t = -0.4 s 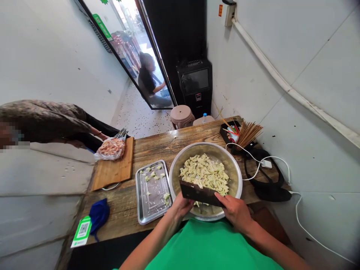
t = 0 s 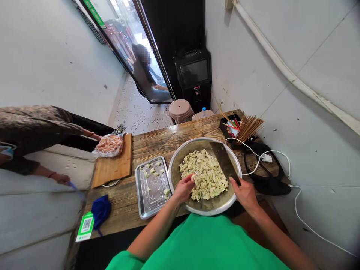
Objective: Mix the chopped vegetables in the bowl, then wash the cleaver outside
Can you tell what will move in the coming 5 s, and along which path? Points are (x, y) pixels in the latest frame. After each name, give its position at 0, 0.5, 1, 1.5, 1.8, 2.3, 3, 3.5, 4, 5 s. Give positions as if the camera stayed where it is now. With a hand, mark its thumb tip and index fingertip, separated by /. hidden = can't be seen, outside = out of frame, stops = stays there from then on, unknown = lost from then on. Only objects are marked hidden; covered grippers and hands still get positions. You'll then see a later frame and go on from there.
dark-bladed cleaver: (225, 161) (212, 180) (200, 182) (199, 183) (198, 184) (220, 168) (241, 162) (233, 163) (235, 162) (231, 163)
left hand: (196, 180)/(196, 175) (200, 175)/(199, 172) stops
right hand: (230, 179)/(229, 180) (225, 191)/(220, 184) (226, 197)/(217, 185) (223, 196)/(215, 185) (222, 198)/(213, 186) (227, 182)/(224, 178) (245, 182)/(243, 185) (239, 182)/(237, 184) (240, 181)/(239, 184) (237, 182)/(237, 186)

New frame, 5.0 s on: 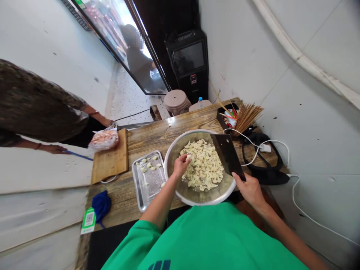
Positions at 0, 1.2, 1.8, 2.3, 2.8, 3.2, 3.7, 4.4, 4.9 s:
dark-bladed cleaver: (227, 154) (230, 155) (243, 156) (244, 155) (246, 155) (241, 155) (241, 155) (225, 155) (231, 157)
left hand: (192, 160)/(192, 156) (197, 160)/(194, 151) (200, 178)/(202, 174) (204, 182)/(203, 164) (191, 177)/(192, 176) (196, 186)/(197, 166) (199, 167)/(202, 163) (192, 164)/(188, 162) (199, 176)/(200, 164)
right hand: (233, 174)/(233, 178) (233, 174)/(234, 174) (247, 177)/(245, 181) unknown

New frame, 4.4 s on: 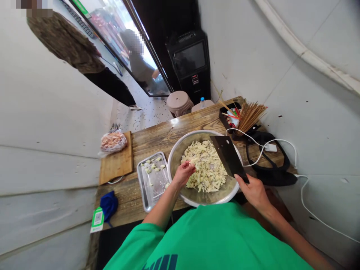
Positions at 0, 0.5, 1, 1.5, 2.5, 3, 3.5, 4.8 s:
dark-bladed cleaver: (228, 156) (234, 157) (247, 158) (243, 159) (221, 155) (221, 158) (234, 156) (253, 157)
pile of chopped cauliflower: (204, 165) (203, 167) (203, 164) (203, 164) (192, 169) (193, 170) (201, 168) (203, 165)
left hand: (194, 165)/(191, 163) (202, 177)/(202, 165) (217, 178)/(218, 173) (217, 162)/(217, 160) (188, 166)/(188, 168) (191, 169)/(189, 166) (199, 166)/(191, 157) (223, 179)/(225, 167)
right hand: (236, 176)/(236, 180) (241, 179)/(240, 179) (252, 181)/(250, 185) (249, 181)/(247, 182) (229, 175)/(230, 173) (228, 178)/(229, 175) (240, 178)/(241, 175) (260, 179)/(257, 178)

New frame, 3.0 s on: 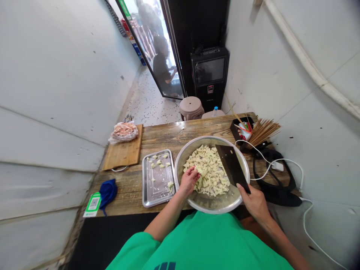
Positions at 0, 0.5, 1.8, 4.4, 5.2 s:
dark-bladed cleaver: (232, 165) (245, 166) (263, 170) (154, 170) (104, 176)
rectangular metal tray: (158, 177) (158, 177) (158, 177) (111, 189) outside
pile of chopped cauliflower: (208, 170) (211, 171) (214, 168) (168, 190) hidden
left hand: (199, 171)/(196, 168) (205, 171)/(198, 160) (227, 188)/(230, 176) (101, 203)/(104, 195) outside
right hand: (238, 185)/(236, 184) (250, 188)/(249, 186) (268, 192)/(264, 192) (152, 191)/(164, 193) (100, 192)/(118, 179)

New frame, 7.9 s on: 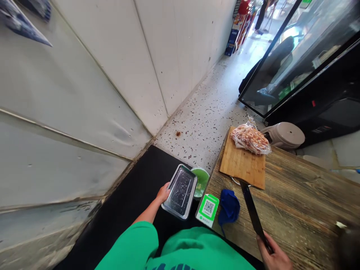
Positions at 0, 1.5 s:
dark-bladed cleaver: (251, 208) (280, 239)
rectangular metal tray: (180, 191) (218, 194)
left hand: (169, 190)/(172, 183) (209, 194)/(206, 191)
right hand: (259, 238)/(260, 231) outside/(282, 264)

